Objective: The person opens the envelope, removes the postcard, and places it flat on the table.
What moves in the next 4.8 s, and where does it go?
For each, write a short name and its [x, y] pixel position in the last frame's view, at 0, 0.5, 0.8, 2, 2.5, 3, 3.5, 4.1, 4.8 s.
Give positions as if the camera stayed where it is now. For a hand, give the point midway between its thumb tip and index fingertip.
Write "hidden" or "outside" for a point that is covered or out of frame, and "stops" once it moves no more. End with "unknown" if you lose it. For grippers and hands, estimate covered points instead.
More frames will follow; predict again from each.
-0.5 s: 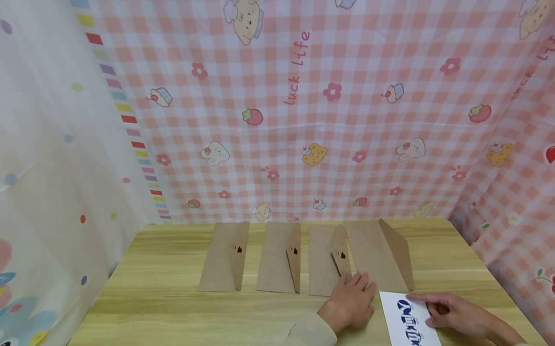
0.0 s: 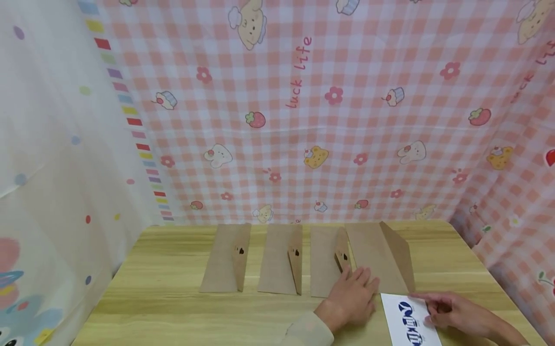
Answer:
left hand: [373, 285] [364, 277] [359, 274] [336, 271] [332, 272] unknown
right hand: [410, 300] [412, 283] [409, 274] [359, 258] [345, 255] [339, 254] [335, 254] stops

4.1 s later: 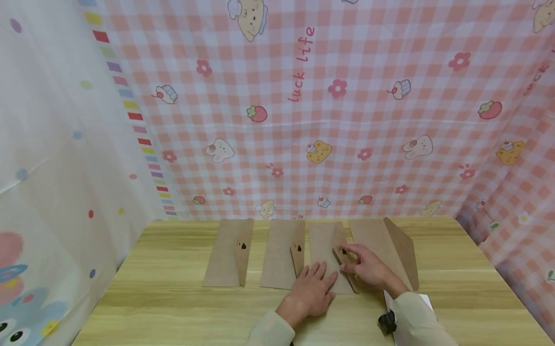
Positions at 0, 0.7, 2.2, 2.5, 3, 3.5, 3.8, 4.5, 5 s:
right hand: [336, 251] [336, 251] [339, 248] [340, 248] [340, 249] [345, 248] [347, 248] [353, 247] [355, 248]

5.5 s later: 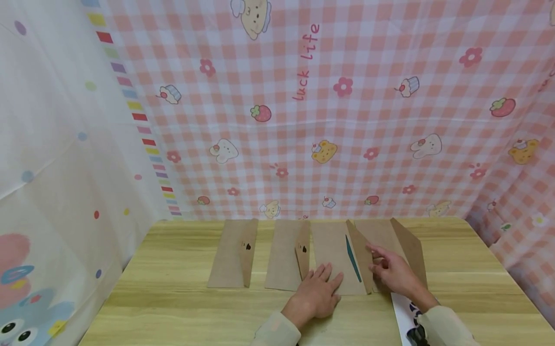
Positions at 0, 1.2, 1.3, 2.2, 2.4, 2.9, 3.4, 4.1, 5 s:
right hand: [363, 251] [363, 255] [362, 255] [356, 251] [354, 249] stops

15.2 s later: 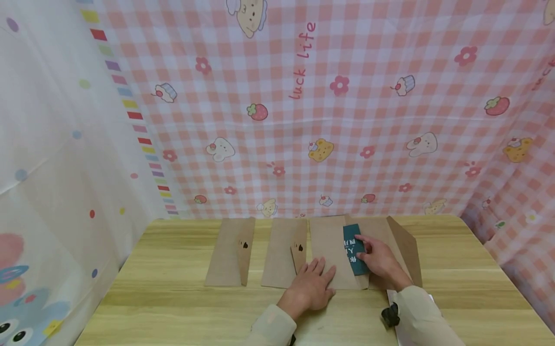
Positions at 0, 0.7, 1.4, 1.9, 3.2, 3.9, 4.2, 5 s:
teal postcard with white characters: [355, 250] [356, 249] [357, 249] [359, 249] [362, 250] [366, 252] stops
right hand: [351, 241] [355, 241] [358, 241] [360, 240] [366, 242] [368, 244] [369, 245] [372, 245]

